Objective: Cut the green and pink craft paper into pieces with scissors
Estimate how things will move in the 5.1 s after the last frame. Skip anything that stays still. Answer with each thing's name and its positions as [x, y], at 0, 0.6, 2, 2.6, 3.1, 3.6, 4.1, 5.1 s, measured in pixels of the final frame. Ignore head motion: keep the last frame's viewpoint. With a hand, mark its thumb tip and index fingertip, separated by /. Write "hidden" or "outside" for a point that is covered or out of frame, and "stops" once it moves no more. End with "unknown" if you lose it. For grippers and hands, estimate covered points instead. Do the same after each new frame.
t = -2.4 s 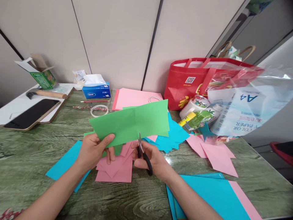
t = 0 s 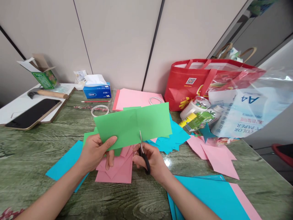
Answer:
green paper strip: [133, 126] [135, 129] [125, 131] [124, 133] [129, 133] stops
left hand: [119, 139]/[117, 149] [120, 141]/[119, 150] [120, 142]/[118, 154] [121, 142]/[119, 154] [122, 141]/[122, 151] [123, 142]/[122, 154] [123, 141]/[124, 152] [122, 142]/[124, 151]
right hand: [132, 158]/[135, 153] [131, 160]/[136, 152] [131, 155]/[136, 153] [132, 162]/[133, 149] [131, 160]/[132, 150] [132, 159]/[133, 147] [132, 157]/[133, 145] [131, 157]/[135, 152]

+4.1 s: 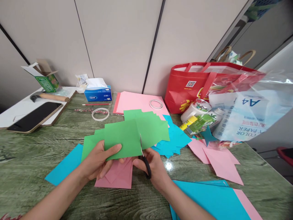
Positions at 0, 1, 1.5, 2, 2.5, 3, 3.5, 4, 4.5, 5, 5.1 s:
black-handled scissors: [144, 159] [144, 158] [145, 157] [147, 155] [144, 162] [153, 147] [165, 139] [155, 146] [143, 156] stops
green paper strip: [130, 137] [130, 138] [129, 138] [129, 140] [118, 156] [125, 134] [130, 133] [120, 119] [128, 124] stops
left hand: [123, 145]/[125, 157] [123, 146]/[124, 155] [123, 145]/[123, 156] [126, 163]/[120, 178] [97, 121]/[112, 128] [113, 133]/[113, 133] [118, 141]/[120, 140] [114, 134]/[111, 132] [121, 139]/[120, 141] stops
right hand: [132, 162]/[133, 149] [132, 162]/[136, 156] [132, 164]/[134, 151] [134, 159]/[136, 147] [137, 172]/[132, 165] [144, 147]/[145, 138] [154, 138]/[159, 133] [145, 147]/[146, 139] [135, 164]/[135, 153] stops

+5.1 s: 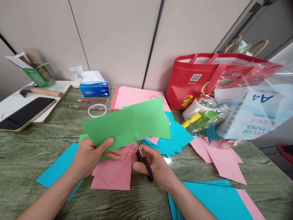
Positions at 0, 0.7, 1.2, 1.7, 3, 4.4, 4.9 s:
green paper strip: [125, 123] [125, 124] [128, 127] [128, 127] [123, 130] [125, 134] [124, 135]
left hand: [117, 141]/[117, 143] [116, 141]/[116, 143] [118, 142]/[118, 148] [118, 142]/[118, 148] [119, 145]/[118, 154] [119, 147]/[121, 154] [119, 147]/[120, 154]

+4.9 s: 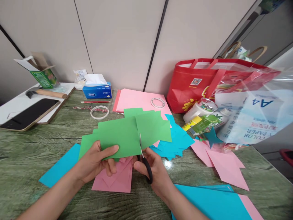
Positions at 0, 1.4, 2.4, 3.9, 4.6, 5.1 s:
black-handled scissors: [143, 159] [143, 158] [143, 157] [144, 156] [159, 146] [178, 144]
green paper strip: [126, 136] [125, 137] [121, 138] [122, 139] [126, 138] [159, 123]
left hand: [121, 149]/[122, 155] [120, 149]/[122, 151] [121, 149]/[122, 154] [122, 150]/[121, 161] [126, 148]/[120, 164] [125, 154]/[119, 127]
right hand: [134, 165]/[135, 154] [132, 163]/[138, 158] [133, 161]/[138, 159] [133, 158]/[138, 156] [151, 144]/[152, 139] [171, 137]/[175, 137]

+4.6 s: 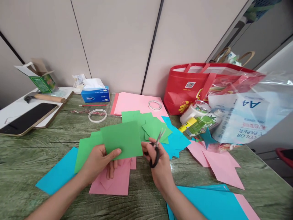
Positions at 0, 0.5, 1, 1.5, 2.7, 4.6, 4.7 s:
black-handled scissors: [156, 147] [174, 145] [156, 148] [145, 153] [160, 145] [167, 144] [167, 143]
green paper strip: [122, 141] [155, 125] [153, 129] stops
green paper strip: [97, 136] [97, 136] [108, 143] [108, 141] [132, 150] [140, 134] [140, 135]
left hand: [123, 150]/[117, 166] [122, 156]/[117, 130] [123, 160]/[119, 129] [115, 150]/[116, 132] [122, 155]/[119, 144] unknown
right hand: [147, 145]/[149, 141] [167, 138]/[171, 139] [149, 142]/[150, 142] [137, 152]/[139, 150] [151, 142]/[153, 140] [155, 142]/[161, 138] [155, 142]/[160, 138]

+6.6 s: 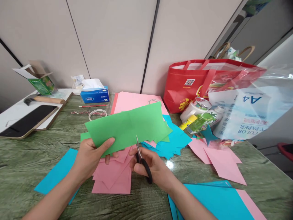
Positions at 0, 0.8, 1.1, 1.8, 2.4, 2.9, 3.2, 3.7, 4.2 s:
green paper strip: [125, 128] [126, 128] [126, 128] [125, 128] [128, 130] [128, 130] [131, 132] stops
left hand: [117, 141]/[114, 147] [116, 142]/[114, 151] [115, 141]/[109, 158] [114, 141]/[106, 159] [115, 142]/[106, 160] [116, 142]/[105, 161] [117, 143]/[106, 160] [118, 144]/[106, 160] [117, 144]/[104, 162]

